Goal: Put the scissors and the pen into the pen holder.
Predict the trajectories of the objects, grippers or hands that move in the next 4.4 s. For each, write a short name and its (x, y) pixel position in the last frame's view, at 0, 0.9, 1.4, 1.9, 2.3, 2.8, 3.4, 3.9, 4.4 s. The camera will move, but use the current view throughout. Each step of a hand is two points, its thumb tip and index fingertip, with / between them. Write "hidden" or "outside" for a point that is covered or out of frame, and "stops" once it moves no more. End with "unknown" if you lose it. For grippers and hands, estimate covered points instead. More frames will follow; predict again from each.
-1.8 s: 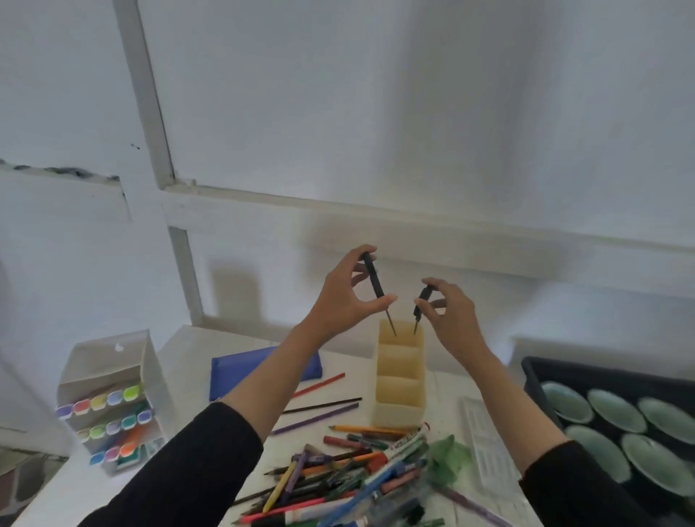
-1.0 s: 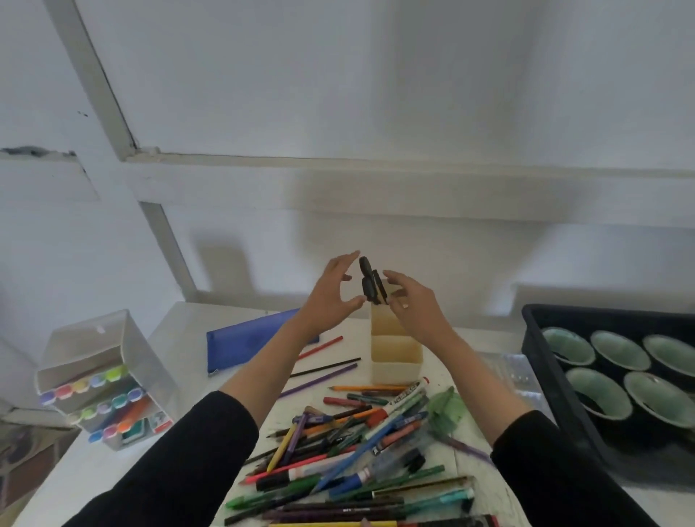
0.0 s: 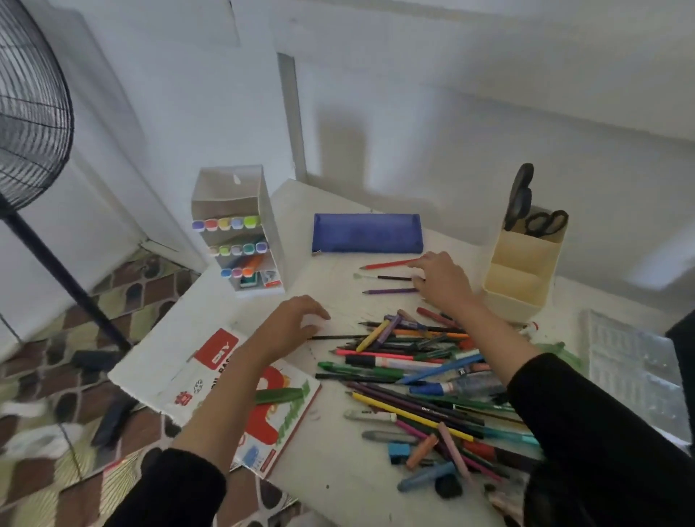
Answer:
thin black paintbrush: (339, 337) (340, 307) (427, 243) (576, 190) (554, 200) hidden hidden hidden hidden
black paintbrush with pale bristles: (386, 277) (394, 253) (517, 234) (631, 194) (623, 196) (565, 224) (565, 215) stops
left hand: (318, 325)/(328, 317) (317, 294)/(319, 288) (425, 214)/(431, 210) (557, 164)/(561, 161) (548, 180)/(555, 177) (564, 204)/(564, 193) (478, 233)/(498, 228) (418, 314)/(433, 311) (373, 362)/(374, 349)
right hand: (414, 273)/(408, 261) (407, 268)/(407, 265) (516, 231)/(527, 215) (649, 183)/(634, 182) (638, 187)/(624, 188) (574, 211)/(564, 207) (567, 305)/(555, 291) (527, 341)/(510, 332) (495, 341)/(475, 330)

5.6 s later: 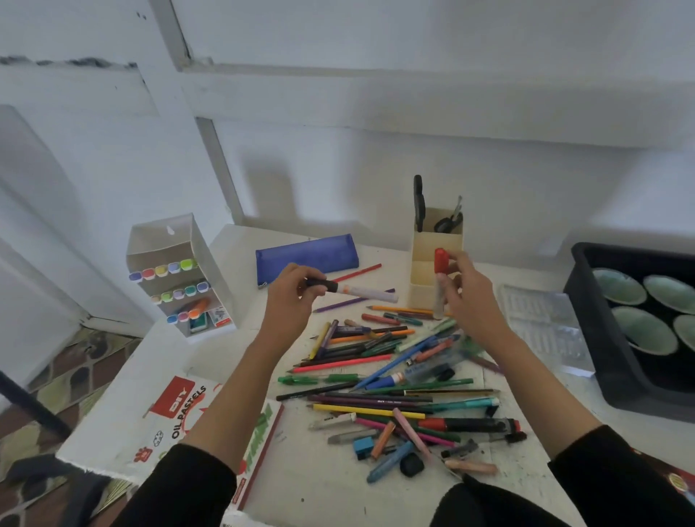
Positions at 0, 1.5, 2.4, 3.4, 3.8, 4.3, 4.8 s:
white marker with black cap: (350, 290) (415, 251) stops
white marker with red cap: (440, 280) (423, 249) (423, 249) (423, 249) (423, 249) (423, 249) hidden
white marker with blue cap: (396, 379) (396, 379) hidden (398, 346) (382, 312) (418, 246) (423, 247)
black marker with red cap: (462, 425) (462, 425) (462, 425) (464, 393) (474, 358) (479, 240) (435, 242)
left hand: (318, 287)/(324, 281) (370, 364)/(378, 364) (391, 375)/(387, 363) (369, 325)/(374, 322) (363, 283)/(368, 281) (405, 237)/(407, 231) (414, 241)/(418, 238)
right hand: (439, 272)/(437, 255) (465, 370)/(450, 361) (468, 423)/(453, 410) (470, 397)/(463, 388) (470, 354)/(476, 323) (483, 237)/(493, 223) (452, 237)/(447, 235)

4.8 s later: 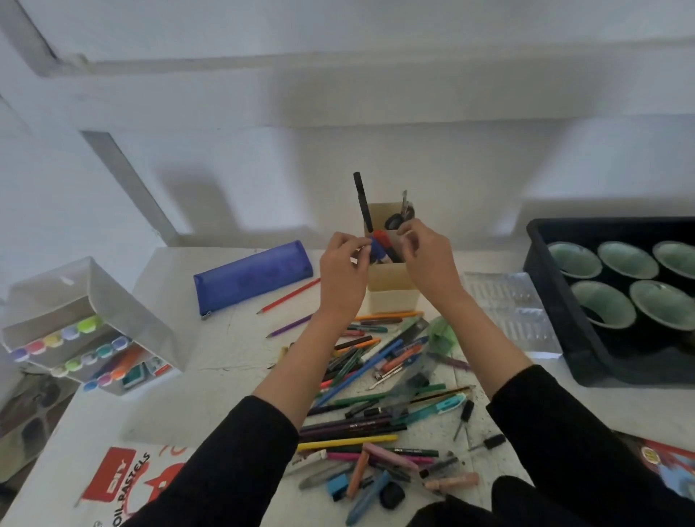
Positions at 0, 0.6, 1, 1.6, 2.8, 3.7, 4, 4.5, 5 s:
clear pencil lead case: hidden (408, 372) (404, 347) (418, 282) (391, 251) stops
clear pen with black cap: (439, 517) (439, 517) (439, 517) (439, 517) (439, 517) (439, 517) (439, 517) (436, 488) (389, 446)
slim pen with black cap: (464, 418) (464, 418) (464, 418) (464, 418) (464, 418) (464, 418) (464, 418) (460, 421) (463, 403)
left hand: (364, 248)/(368, 243) (377, 368)/(381, 346) (357, 360)/(365, 341) (338, 358)/(353, 336) (329, 383)/(344, 367) (370, 468)/(381, 441) (347, 435)/(373, 422) (369, 433)/(382, 426) (332, 388)/(358, 393)
right hand: (404, 236)/(398, 234) (409, 333)/(401, 332) (409, 341)/(390, 333) (417, 288)/(417, 267) (434, 320)/(424, 318) (460, 444)/(456, 436) (451, 430)/(451, 423) (454, 426)/(455, 424) (450, 396)/(453, 392)

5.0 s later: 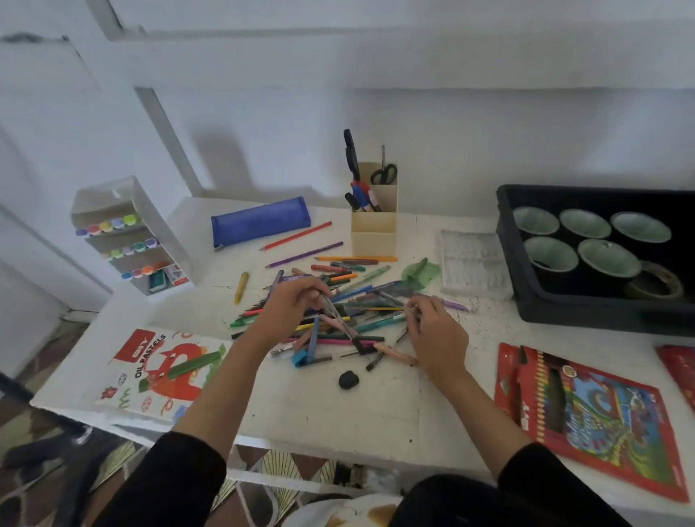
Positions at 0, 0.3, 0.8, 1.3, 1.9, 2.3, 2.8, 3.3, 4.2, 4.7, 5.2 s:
clear pen with black cap: (342, 322) (315, 255) (339, 214) (349, 226) (349, 226) (349, 226) (349, 226) (349, 226) hidden hidden hidden
slim pen with black cap: (415, 315) (398, 233) (360, 193) hidden hidden hidden hidden hidden hidden hidden hidden
clear pen with black cap: hidden (350, 352) (350, 352) (350, 352) (350, 352) (350, 352) (334, 340) (311, 281) (350, 219) stops
grey pen with black ends: (386, 351) (386, 351) (386, 351) (386, 351) (386, 351) (386, 351) (380, 351) (389, 278) (353, 227) stops
blue crayon: (314, 338) (314, 338) (314, 338) (314, 338) (314, 338) (295, 330) (315, 348) (331, 362) stops
left hand: (309, 291)/(329, 296) (284, 237)/(301, 236) (323, 207)/(330, 198) (306, 260)/(321, 244) (320, 361)/(325, 350) (311, 356)/(314, 350) (323, 344)/(325, 335) (303, 283)/(305, 271) (332, 226)/(330, 204) (272, 315)/(272, 308) (284, 337)/(291, 331)
right hand: (407, 314)/(410, 311) (400, 250)/(401, 239) (362, 200)/(361, 199) (390, 251)/(375, 240) (381, 359)/(376, 346) (391, 378)/(387, 362) (374, 361)/(368, 354) (383, 276)/(381, 266) (366, 219)/(358, 199) (350, 315)/(343, 310) (360, 329)/(356, 320)

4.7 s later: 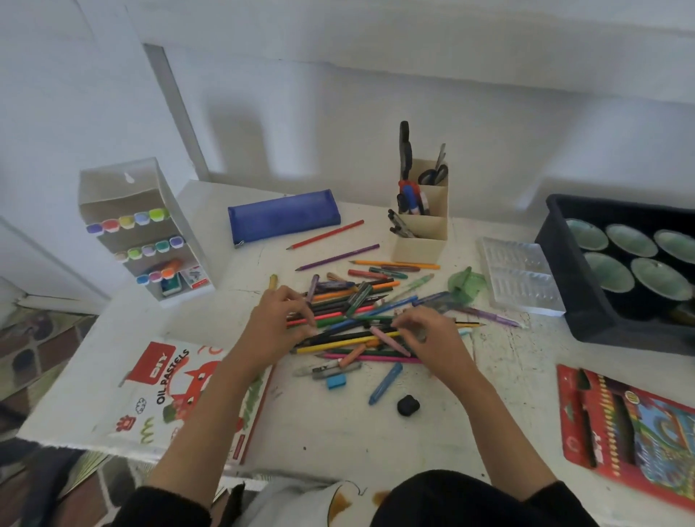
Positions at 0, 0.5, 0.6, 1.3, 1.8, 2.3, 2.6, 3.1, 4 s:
black and white pen: hidden hidden hidden (367, 296) (367, 292) (370, 284) (394, 226) (403, 225) (399, 224)
dark ballpoint pen: hidden hidden hidden hidden (392, 333) (411, 278) (447, 225) (417, 214) (413, 222)
left hand: (315, 331)/(317, 323) (330, 356)/(337, 349) (329, 351)/(339, 336) (370, 319)/(376, 312) (367, 313)/(370, 308) (344, 262)/(357, 257) (360, 215)/(371, 206) (395, 223)/(401, 205) (350, 305)/(369, 291)
right hand: (401, 332)/(395, 326) (411, 347)/(405, 336) (410, 349)/(404, 340) (397, 343)/(391, 336) (391, 358)/(391, 346) (414, 279)/(408, 267) (452, 213)/(452, 200) (422, 216)/(418, 208) (539, 316)/(524, 290)

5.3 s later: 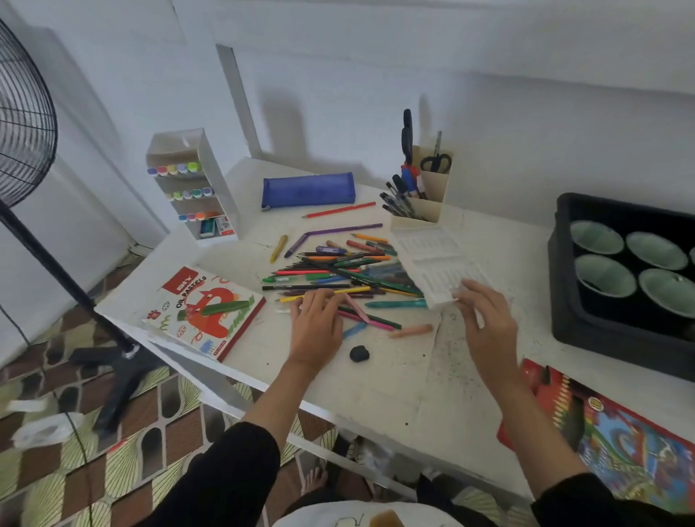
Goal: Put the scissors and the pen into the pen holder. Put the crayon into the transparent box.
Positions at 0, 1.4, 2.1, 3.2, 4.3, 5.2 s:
transparent plastic crayon box: (440, 266) (196, 293) (205, 295) (199, 300) stops
yellow crayon: (279, 248) (279, 248) (261, 253) (217, 268) (213, 263) (213, 263)
purple crayon: (296, 244) (296, 244) (296, 244) (296, 244) (296, 244) (210, 250)
left hand: (334, 312)/(344, 301) (159, 280)/(148, 256) (168, 282)/(167, 259) (158, 286)/(167, 264) (159, 281)/(161, 263) (154, 281)/(161, 266)
right hand: (460, 304)/(459, 292) (236, 267)/(232, 262) (273, 260)/(262, 257) (212, 256)/(216, 255) (285, 232)/(273, 230) (209, 248)/(211, 240)

